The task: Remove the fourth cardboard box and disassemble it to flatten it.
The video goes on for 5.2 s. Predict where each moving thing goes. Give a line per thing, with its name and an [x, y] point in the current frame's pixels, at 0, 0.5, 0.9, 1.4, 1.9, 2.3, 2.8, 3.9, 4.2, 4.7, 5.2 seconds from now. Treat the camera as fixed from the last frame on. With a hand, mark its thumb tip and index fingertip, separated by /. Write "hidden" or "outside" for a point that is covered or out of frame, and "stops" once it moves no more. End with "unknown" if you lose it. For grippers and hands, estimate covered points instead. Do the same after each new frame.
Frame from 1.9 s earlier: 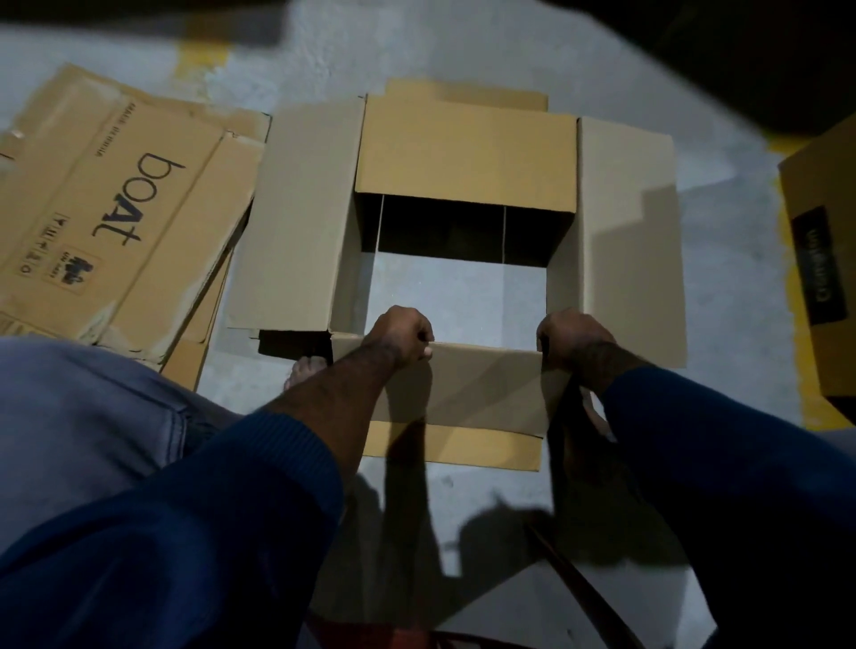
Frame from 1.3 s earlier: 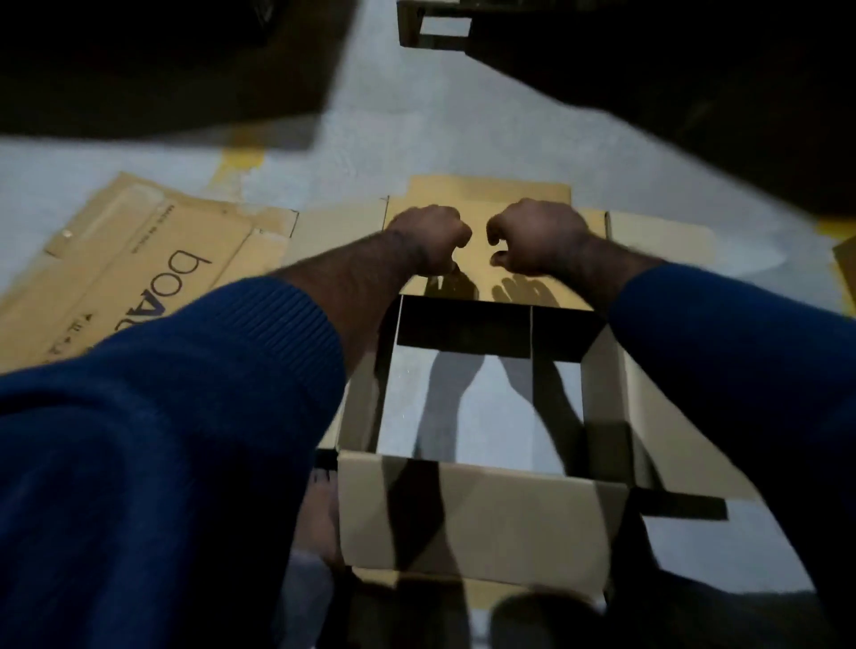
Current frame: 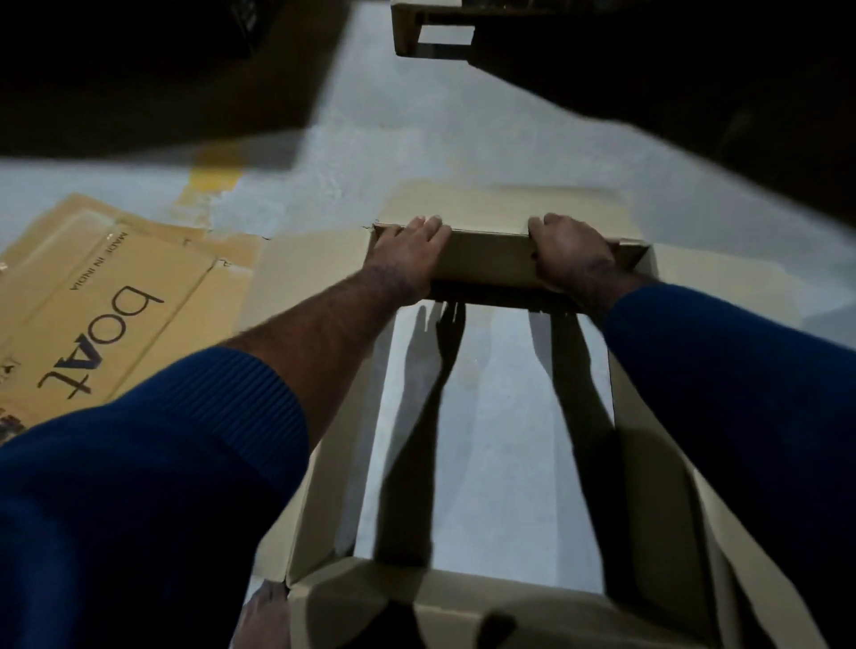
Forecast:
brown Beardo cardboard box: [498, 415] [491, 417] [489, 417] [491, 418] [488, 414] [498, 430] [500, 473] [504, 528] [490, 553] [532, 624] [485, 648]
left hand: [416, 278]/[443, 218] [428, 268]/[443, 221] [406, 287]/[416, 216] [404, 288]/[414, 221] [412, 278]/[416, 219] [436, 324]/[432, 308] outside outside outside/[625, 640] outside outside
right hand: [540, 253]/[541, 232] [551, 241]/[548, 224] [608, 253]/[602, 235] [603, 255]/[601, 236] [463, 280]/[468, 248] [507, 392]/[501, 344] outside outside outside unknown

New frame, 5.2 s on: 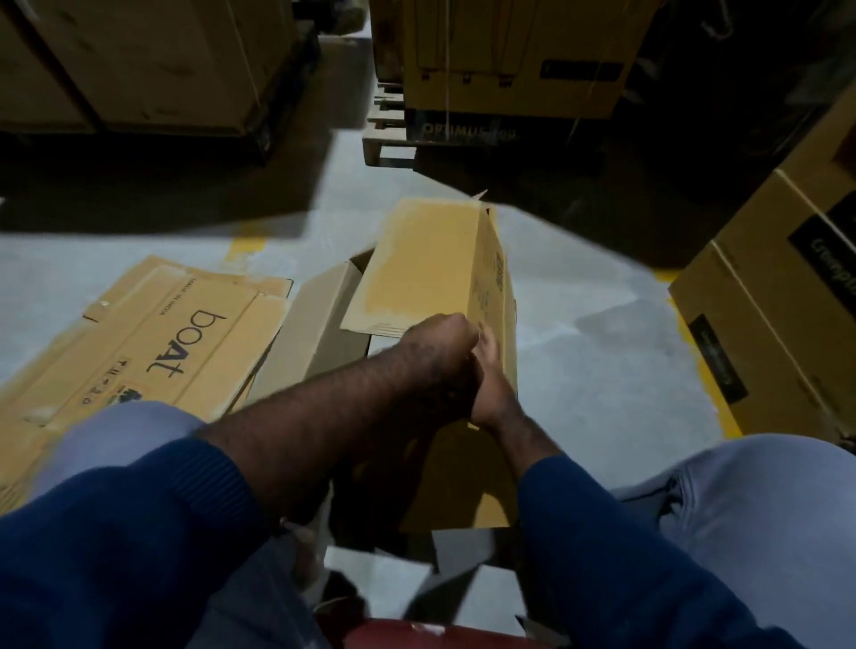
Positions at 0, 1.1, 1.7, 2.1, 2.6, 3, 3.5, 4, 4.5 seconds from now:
brown Beardo cardboard box: [415, 355] [448, 313] [451, 282] [510, 324] [460, 319] [462, 330] [457, 354] [463, 355] [448, 383]
left hand: [467, 371]/[464, 355] [496, 210]/[551, 189] [390, 79]/[400, 83] [516, 213]/[529, 168] [434, 256]/[441, 244] [422, 263]/[388, 237] [326, 278]/[324, 301] [410, 299]/[414, 285] [453, 339]/[453, 327]
right hand: [422, 381]/[466, 314] [529, 251]/[519, 244] [565, 267]/[547, 229] [572, 244]/[580, 203] [557, 200]/[540, 120] [511, 264]/[499, 245] [530, 278]/[514, 253] [538, 298]/[515, 279] [492, 366]/[500, 344]

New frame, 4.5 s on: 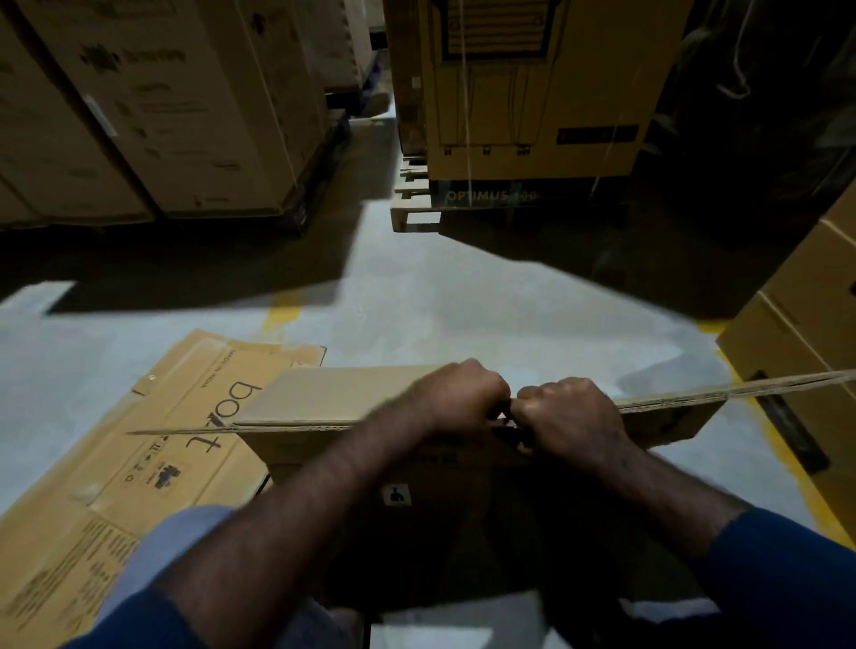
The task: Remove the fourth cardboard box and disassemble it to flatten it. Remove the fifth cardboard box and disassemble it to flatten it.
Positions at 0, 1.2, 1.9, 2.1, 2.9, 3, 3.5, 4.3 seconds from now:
brown Beardo cardboard box: [488, 475] [491, 484] [483, 453] [486, 453] [290, 417] [217, 423] outside [89, 499]
left hand: [493, 433]/[491, 418] [491, 402]/[470, 397] [513, 378]/[481, 366] [507, 383]/[488, 352] [317, 323]/[298, 310] [254, 319]/[236, 307] outside [278, 617]/[270, 622]
right hand: [536, 459]/[542, 436] [492, 406]/[506, 391] [541, 371]/[544, 362] [528, 374]/[534, 367] [364, 359]/[338, 300] [320, 392]/[284, 346] [117, 441]/[93, 417] [254, 511]/[263, 498]

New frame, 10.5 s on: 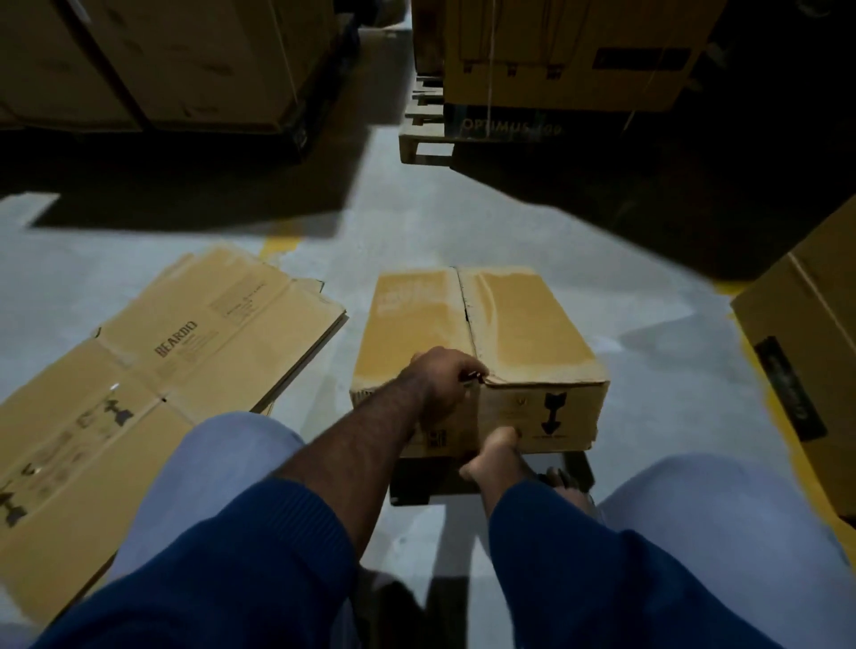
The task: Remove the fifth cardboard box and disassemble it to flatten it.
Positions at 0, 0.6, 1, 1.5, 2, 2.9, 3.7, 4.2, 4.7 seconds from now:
brown cardboard box with black arrows: [477, 355] [469, 387] [469, 384] [472, 386] [469, 389] [463, 420] [465, 419] [468, 415] [463, 408]
left hand: [461, 391]/[484, 368] [424, 437]/[422, 414] [426, 435]/[400, 398] [427, 426]/[386, 404] [429, 447]/[404, 416] [461, 448]/[453, 439] [477, 395]/[505, 421] [563, 426]/[559, 431] [512, 447]/[498, 426]
right hand: [499, 424]/[474, 428] [512, 413]/[511, 427] [520, 425]/[546, 413] [515, 431]/[546, 443] [520, 439]/[554, 448] [469, 458]/[477, 473] [500, 394]/[519, 396] [627, 389]/[620, 398] [620, 407]/[619, 374]

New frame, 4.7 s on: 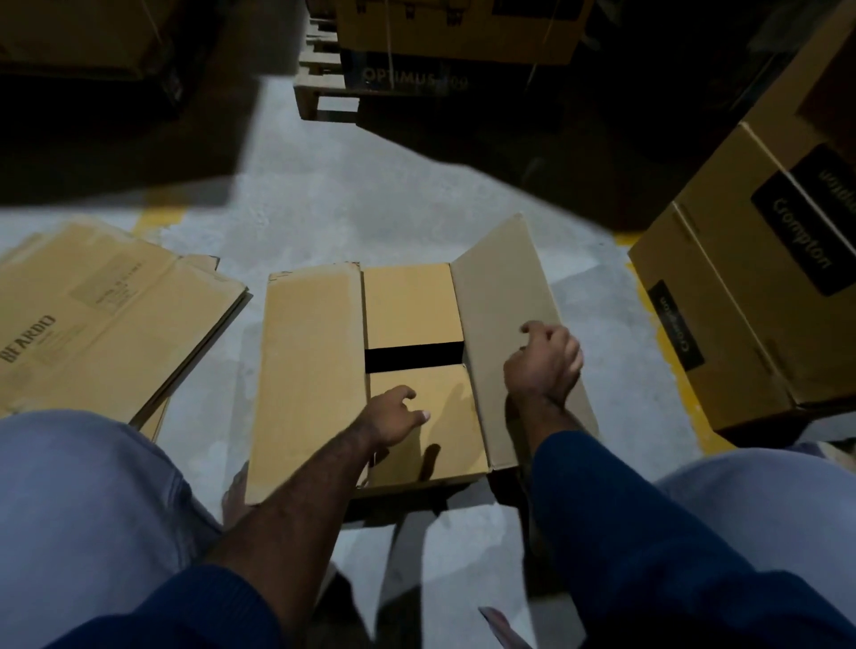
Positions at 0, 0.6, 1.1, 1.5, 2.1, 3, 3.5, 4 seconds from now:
left hand: [428, 412]/[414, 393] [449, 438]/[439, 424] [457, 396]/[451, 398] [444, 391]/[439, 397] [447, 410]/[442, 416] [440, 383]/[435, 390] [425, 328]/[422, 332] [436, 331]/[435, 336]
right hand: [528, 358]/[526, 327] [478, 408]/[497, 399] [476, 378]/[491, 388] [479, 377]/[484, 383] [480, 399]/[490, 404] [485, 426]/[491, 423] [463, 301]/[470, 301] [457, 304]/[467, 302]

